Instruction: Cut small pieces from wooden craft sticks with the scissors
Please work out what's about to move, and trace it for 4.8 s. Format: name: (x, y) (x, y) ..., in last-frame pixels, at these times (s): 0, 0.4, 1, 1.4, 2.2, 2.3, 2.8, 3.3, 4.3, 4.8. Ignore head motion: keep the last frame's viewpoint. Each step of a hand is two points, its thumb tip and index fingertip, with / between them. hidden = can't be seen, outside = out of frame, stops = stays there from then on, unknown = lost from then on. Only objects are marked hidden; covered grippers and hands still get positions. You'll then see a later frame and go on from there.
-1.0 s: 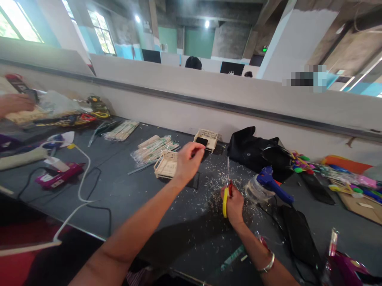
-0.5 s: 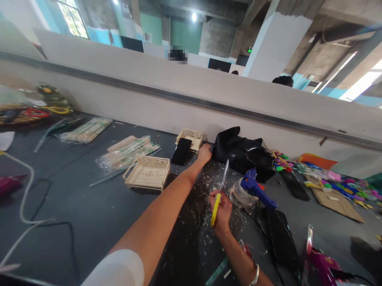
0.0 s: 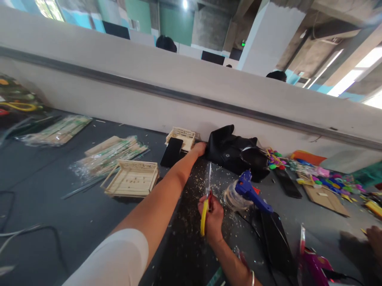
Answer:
scissors with yellow and red handles: (208, 199) (207, 196) (203, 200) (199, 203) (191, 207) (193, 209) (186, 226) (188, 212) stops
small wooden craft stick piece: hidden hidden (183, 183) (180, 185) (177, 191) (177, 191) (173, 208) (175, 194) stops
left hand: (209, 151)/(209, 147) (198, 173)/(199, 176) (184, 187)/(184, 185) (181, 187)/(180, 179) (181, 194)/(177, 183) (180, 195)/(178, 183) (169, 216)/(178, 210) (177, 198)/(176, 195) (177, 196)/(178, 201) (176, 197)/(177, 203)
right hand: (201, 202)/(199, 201) (200, 200)/(199, 199) (197, 202)/(198, 198) (196, 208)/(196, 196) (193, 215)/(191, 204) (192, 217)/(189, 203) (182, 231)/(179, 227) (184, 221)/(183, 208) (188, 220)/(187, 207) (191, 220)/(187, 204)

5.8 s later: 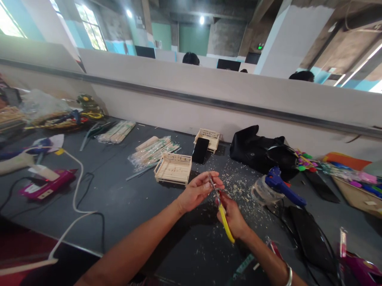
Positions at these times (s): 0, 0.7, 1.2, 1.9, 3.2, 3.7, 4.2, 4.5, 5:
scissors with yellow and red handles: (220, 206) (220, 199) (219, 199) (218, 200) (219, 201) (226, 195) (222, 198) stops
left hand: (212, 186)/(217, 176) (214, 182)/(212, 182) (213, 183)/(213, 187) (213, 183)/(212, 188) (214, 183)/(211, 190) (212, 179)/(210, 182) (213, 182)/(210, 185) (212, 183)/(209, 186) (213, 184)/(207, 187)
right hand: (219, 215)/(215, 206) (220, 207)/(217, 196) (221, 210)/(217, 194) (219, 210)/(217, 195) (219, 209)/(215, 195) (224, 202)/(222, 194) (224, 205)/(222, 198) (224, 207)/(221, 200) (221, 207)/(218, 199)

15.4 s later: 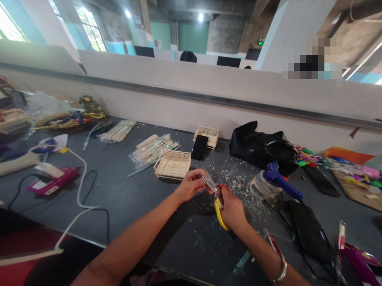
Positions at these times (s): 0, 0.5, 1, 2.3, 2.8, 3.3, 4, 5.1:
scissors with yellow and red handles: (217, 196) (218, 196) (217, 196) (226, 192) (218, 195) (218, 195) (225, 193) (218, 197)
right hand: (219, 203)/(217, 197) (220, 203)/(217, 195) (220, 203)/(217, 195) (222, 197)/(220, 192) (220, 200)/(218, 194) (219, 201)/(217, 195) (222, 197)/(221, 189) (219, 202)/(217, 195)

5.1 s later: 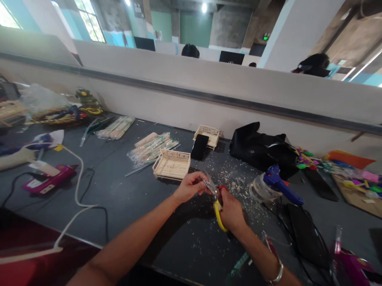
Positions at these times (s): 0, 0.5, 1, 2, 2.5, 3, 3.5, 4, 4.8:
scissors with yellow and red handles: (217, 198) (218, 196) (222, 195) (224, 190) (226, 189) (224, 192) (218, 197) (223, 201) (225, 202)
small wooden craft stick piece: (204, 182) (206, 180) (207, 180) hidden hidden (212, 180) (205, 180) (211, 179) (220, 181)
left hand: (208, 183)/(206, 184) (210, 182)/(206, 185) (208, 179)/(205, 180) (173, 163)/(173, 167) (208, 187)/(206, 189) (214, 181)/(212, 182) (209, 183)/(207, 180) (208, 183)/(212, 171) (220, 183)/(222, 176)
right hand: (218, 203)/(215, 196) (219, 202)/(217, 196) (220, 198)/(219, 194) (222, 194)/(221, 192) (224, 193)/(223, 190) (223, 195)/(220, 188) (219, 202)/(216, 193) (218, 205)/(216, 200) (218, 208)/(217, 205)

